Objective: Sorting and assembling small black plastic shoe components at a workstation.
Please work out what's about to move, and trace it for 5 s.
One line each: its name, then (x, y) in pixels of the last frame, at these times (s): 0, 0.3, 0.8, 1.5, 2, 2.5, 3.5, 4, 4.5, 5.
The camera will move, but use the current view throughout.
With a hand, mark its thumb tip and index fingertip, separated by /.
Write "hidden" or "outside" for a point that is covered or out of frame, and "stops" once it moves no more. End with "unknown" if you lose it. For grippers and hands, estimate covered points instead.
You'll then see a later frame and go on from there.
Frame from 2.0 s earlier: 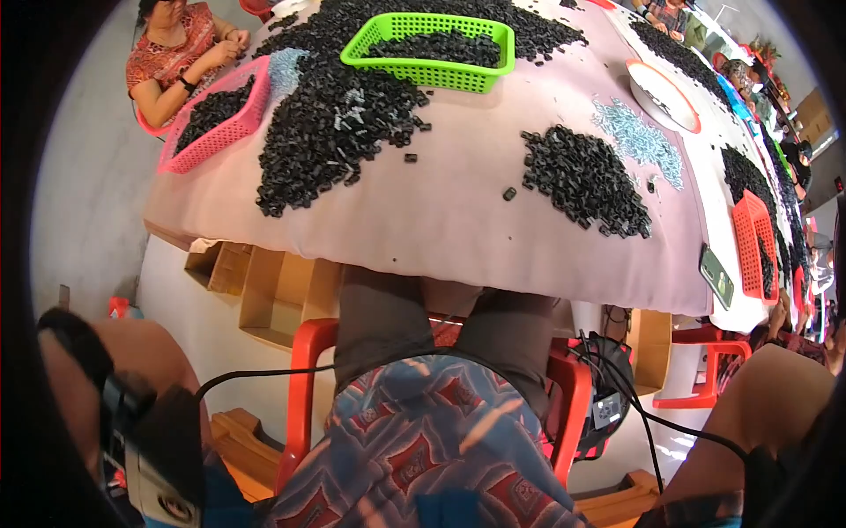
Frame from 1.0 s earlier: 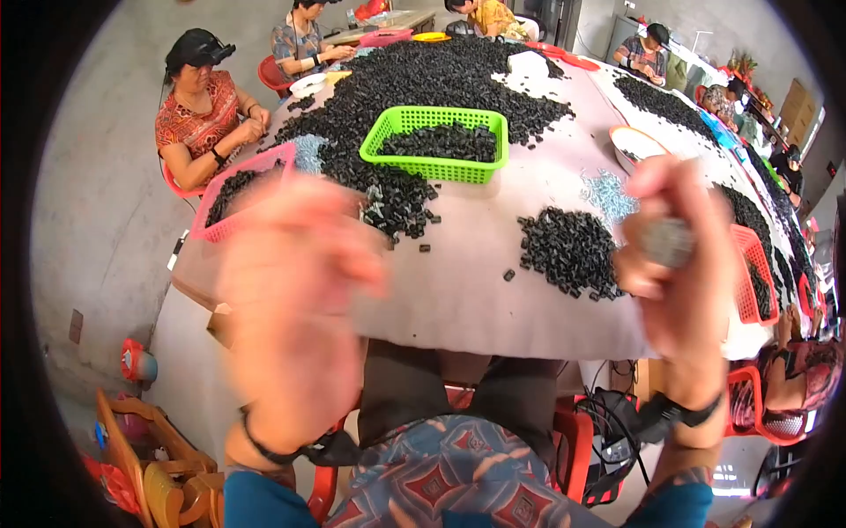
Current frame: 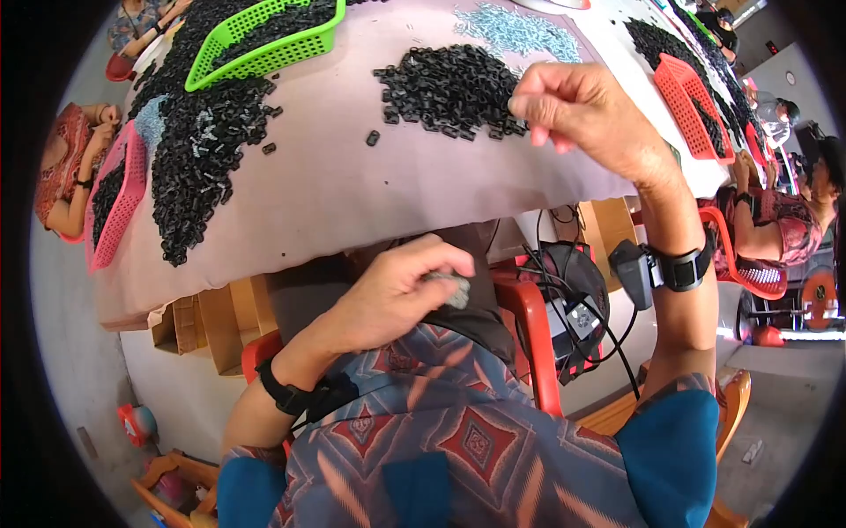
gray fabric finger sleeve: (451, 289) (519, 325) hidden hidden hidden hidden hidden hidden hidden hidden
tangled black cable bundle: (562, 290) (557, 283) (560, 286) (552, 274) (551, 273) (544, 273) (535, 263) (534, 256) (517, 250) (507, 267)
left hand: (452, 287)/(468, 275) (530, 313)/(541, 307) (587, 355)/(585, 332) (527, 422)/(528, 403) (521, 459)/(551, 418) (474, 407)/(502, 390) (468, 469)/(481, 454) outside/(462, 503) (380, 509)/(443, 482) (415, 510)/(464, 459)
right hand: (517, 95)/(521, 114) outside/(553, 30) unknown

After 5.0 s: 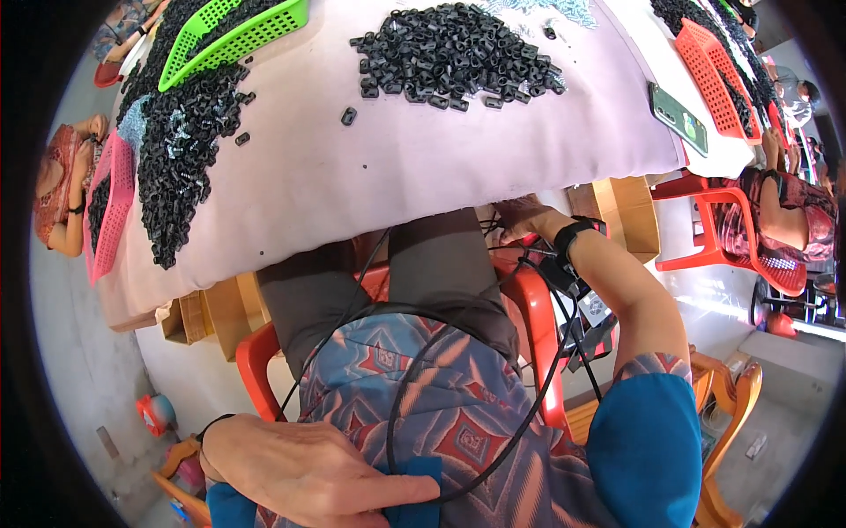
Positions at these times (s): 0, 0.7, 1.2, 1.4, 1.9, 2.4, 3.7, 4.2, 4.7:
tangled black cable bundle: (509, 244) (570, 224) (583, 233) (590, 236) (583, 303) (587, 252) (531, 236) (528, 225) (526, 227)
left hand: outside/(438, 490) (466, 396)/(493, 360) (554, 294)/(572, 289) (567, 285)/(571, 284) (596, 271)/(590, 265) (602, 197)/(613, 187) (416, 274)/(420, 258) (406, 319)/(411, 302) (382, 334)/(392, 320)
right hand: (497, 241)/(492, 206) (601, 226)/(588, 199) (613, 253)/(615, 229) (613, 265)/(619, 245) (594, 320)/(591, 299) (548, 246)/(552, 251) (527, 243)/(521, 236) (515, 194)/(515, 195) (531, 195)/(538, 204)

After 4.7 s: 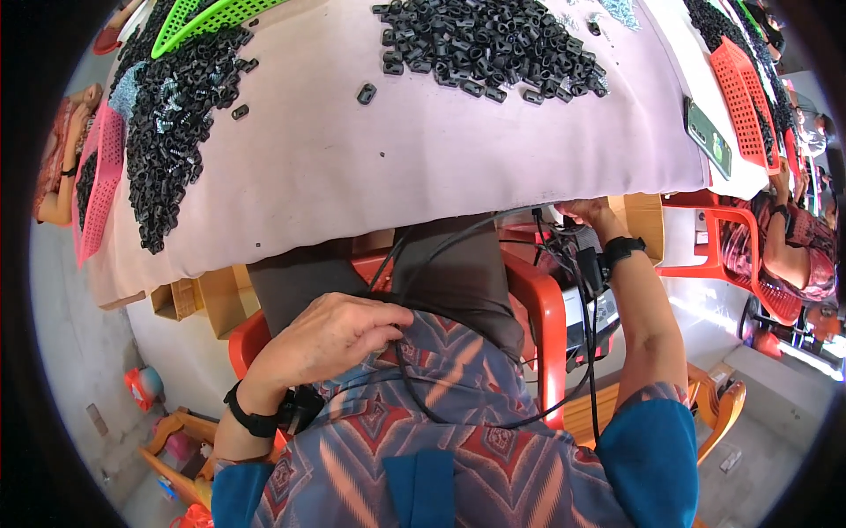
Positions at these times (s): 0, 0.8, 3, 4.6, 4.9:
gray fabric finger sleeve: hidden hidden hidden (198, 218) (235, 150)
left hand: (394, 335)/(405, 319) (390, 326)/(412, 305) (490, 197)/(480, 191) (192, 221)/(182, 191) (277, 239)/(285, 223)
right hand: (552, 193)/(558, 204) (545, 208)/(542, 207) (599, 257)/(591, 260) (212, 213)/(203, 211) (255, 135)/(227, 133)

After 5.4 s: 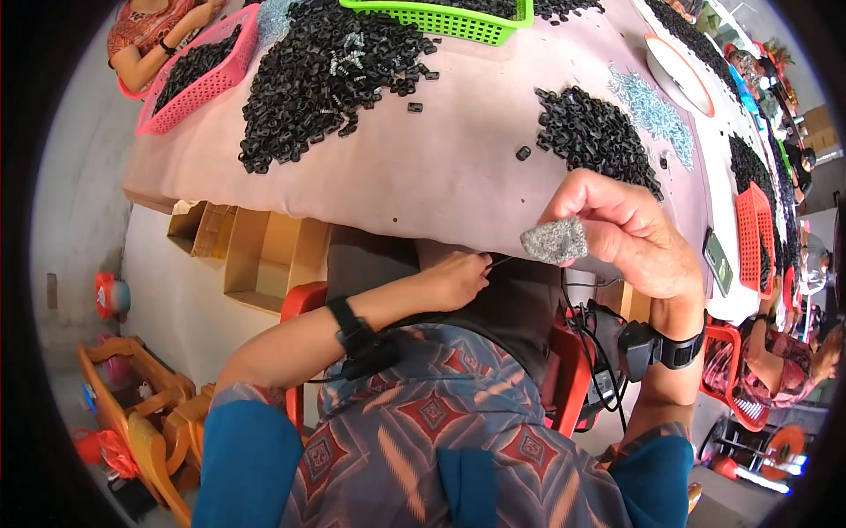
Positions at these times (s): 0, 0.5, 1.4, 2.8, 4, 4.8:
gray fabric finger sleeve: (555, 240) (521, 238) (494, 269) (443, 202) (444, 187) hidden
single black cable: (497, 263) (383, 181) (253, 406) hidden hidden hidden
left hand: (486, 286)/(485, 267) (256, 176)/(254, 199) (243, 208)/(245, 203) (415, 203)/(430, 187) (432, 192)/(431, 185) (457, 186)/(459, 178)
right hand: (572, 239)/(554, 227) (536, 242)/(521, 239) (516, 265)/(503, 264) (457, 200)/(455, 190) (453, 188)/(457, 183) (459, 189)/(458, 177)

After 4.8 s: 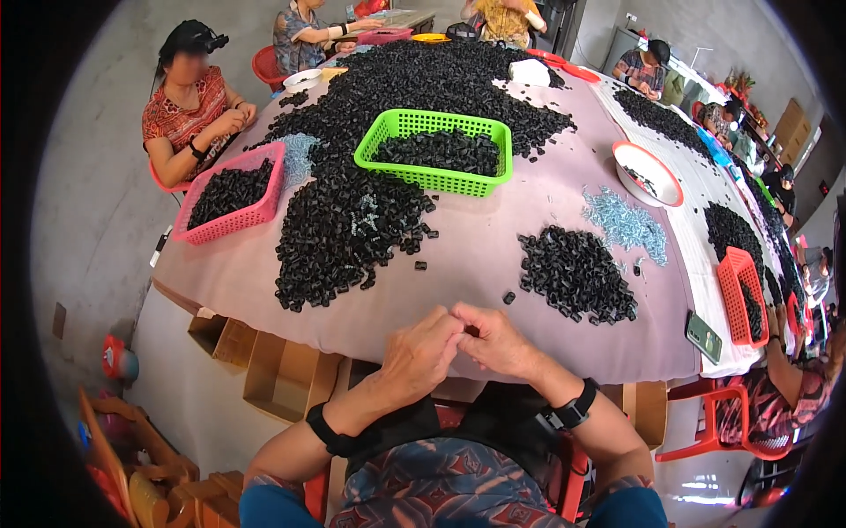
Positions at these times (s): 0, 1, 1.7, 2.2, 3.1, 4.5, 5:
gray fabric finger sleeve: hidden (474, 287) (464, 298) (464, 311) (465, 299) (456, 313) (458, 362)
left hand: (456, 334)/(457, 329) (467, 309)/(471, 302) (451, 300)/(466, 280) (457, 305)/(468, 293) (452, 313)/(454, 293) (437, 309)/(437, 306) (427, 344)/(433, 329)
right hand: (458, 334)/(458, 325) (462, 290)/(460, 279) (452, 287)/(438, 276) (448, 302)/(432, 290) (451, 294)/(450, 291) (450, 311)/(450, 301) (463, 365)/(448, 342)

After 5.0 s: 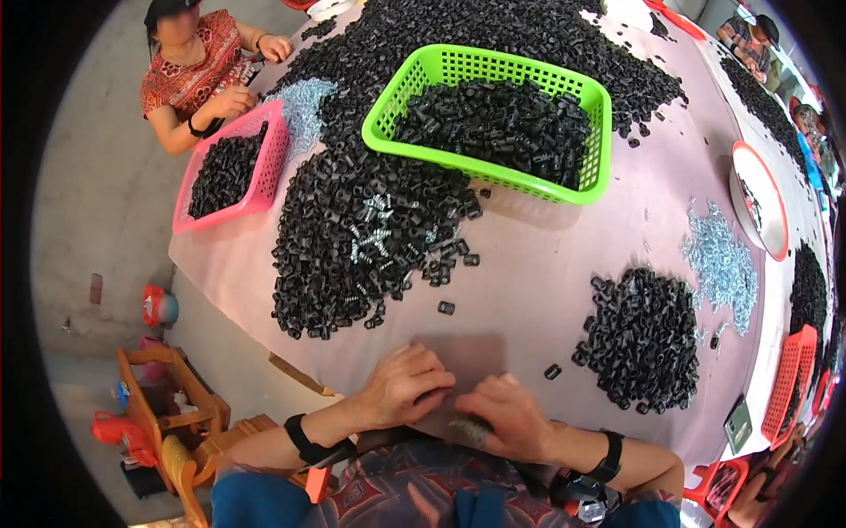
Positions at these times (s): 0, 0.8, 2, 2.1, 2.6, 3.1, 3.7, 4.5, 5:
gray fabric finger sleeve: (468, 430) (463, 438) (463, 430) (465, 426) (488, 235) (462, 204) (454, 206) (493, 300) (500, 355)
handful of black plastic pieces: hidden hidden hidden hidden (405, 244) (428, 228) (435, 250) (471, 314) (468, 335)
left hand: (441, 391)/(449, 381) (442, 385)/(445, 379) (445, 385)/(446, 377) (449, 384)/(449, 377) (405, 310)/(382, 270) (430, 244)/(409, 193) (430, 250)/(420, 201) (470, 310)/(484, 254) (471, 366)/(472, 288)
right hand: (474, 429)/(460, 408) (470, 432)/(456, 421) (472, 426)/(457, 419) (474, 422)/(458, 411) (479, 239)/(481, 202) (458, 197)/(467, 171) (454, 208)/(447, 182) (493, 302)/(489, 268) (494, 346)/(500, 303)

